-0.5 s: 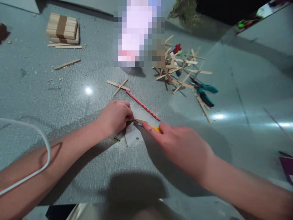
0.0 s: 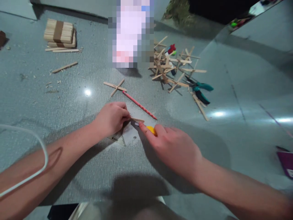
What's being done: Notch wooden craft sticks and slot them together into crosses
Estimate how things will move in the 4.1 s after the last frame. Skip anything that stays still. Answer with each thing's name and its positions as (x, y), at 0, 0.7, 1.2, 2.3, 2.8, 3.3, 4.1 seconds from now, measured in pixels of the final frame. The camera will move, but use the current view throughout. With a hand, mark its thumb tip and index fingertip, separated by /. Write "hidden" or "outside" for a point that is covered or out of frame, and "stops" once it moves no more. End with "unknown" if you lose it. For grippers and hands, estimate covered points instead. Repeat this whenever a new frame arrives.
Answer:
yellow utility knife: (151, 130) (159, 130) (163, 134) (168, 130) (167, 132) (183, 124) (171, 144)
single wooden craft stick: (133, 119) (146, 115) (152, 127) (154, 139) (155, 142) (155, 134) (153, 132)
left hand: (126, 117)/(129, 122) (130, 119)/(139, 119) (137, 137)/(140, 144) (150, 152)/(138, 155) (149, 163)/(138, 160) (140, 158)/(137, 156) (132, 145)/(144, 152)
right hand: (155, 135)/(140, 126) (159, 129)/(157, 124) (164, 130)/(158, 131) (163, 123)/(164, 131) (164, 123)/(163, 132) (176, 118)/(175, 122) (166, 137)/(165, 140)

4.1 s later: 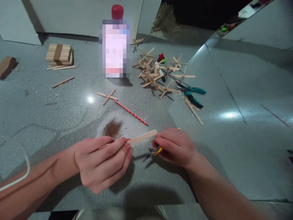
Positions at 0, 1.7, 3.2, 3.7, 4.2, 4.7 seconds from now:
yellow utility knife: (159, 150) (160, 128) (148, 132) stops
single wooden craft stick: (137, 139) (119, 128) stops
left hand: (117, 152)/(128, 158) (117, 134)/(121, 116) (121, 135)/(126, 117) stops
right hand: (155, 143)/(153, 146) (145, 143)/(140, 135) (131, 135)/(121, 132) stops

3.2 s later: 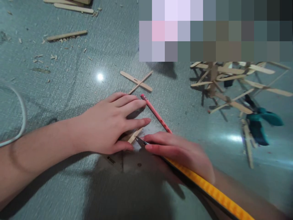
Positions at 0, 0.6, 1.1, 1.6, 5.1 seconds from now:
left hand: (133, 146)/(148, 123) (133, 146)/(149, 123) (133, 142)/(149, 124) (135, 144)/(149, 124) (135, 145)/(141, 127)

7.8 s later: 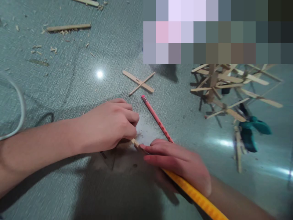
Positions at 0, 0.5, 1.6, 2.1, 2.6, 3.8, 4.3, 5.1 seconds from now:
yellow utility knife: (185, 186) (184, 187) hidden (185, 190) (199, 189) (189, 195) (187, 194) (181, 201)
left hand: (132, 132)/(128, 142) (130, 131)/(128, 142) (130, 130)/(125, 142) (128, 130)/(123, 141) (131, 131)/(125, 142) (133, 138)/(126, 146) (132, 138)/(127, 146) (128, 137)/(122, 146)

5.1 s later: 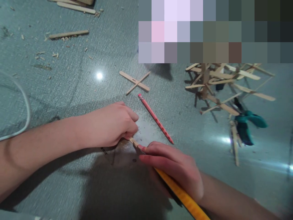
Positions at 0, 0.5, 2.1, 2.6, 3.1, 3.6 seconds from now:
yellow utility knife: (175, 188) (200, 190) (195, 180) (193, 179) (190, 181) (185, 184)
left hand: (127, 134)/(122, 142) (132, 136)/(127, 144) (135, 138)/(130, 139) (135, 137)/(129, 139) (135, 137)/(125, 142) (133, 138)/(125, 142)
right hand: (151, 167)/(137, 161) (158, 162)/(154, 166) (152, 154)/(147, 152) (151, 156)/(144, 152) unknown

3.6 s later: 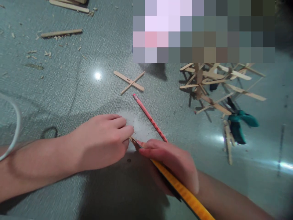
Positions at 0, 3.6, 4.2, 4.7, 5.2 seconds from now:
yellow utility knife: (177, 183) (183, 181) (182, 183) (178, 184) (169, 187)
left hand: (127, 139)/(120, 143) (129, 134)/(128, 137) (130, 133)/(126, 137) (131, 133)/(128, 137) (130, 131)/(129, 136)
right hand: (145, 160)/(138, 157) (144, 156)/(140, 154) (147, 157)/(139, 158) (145, 158)/(137, 157) (144, 161)/(131, 158)

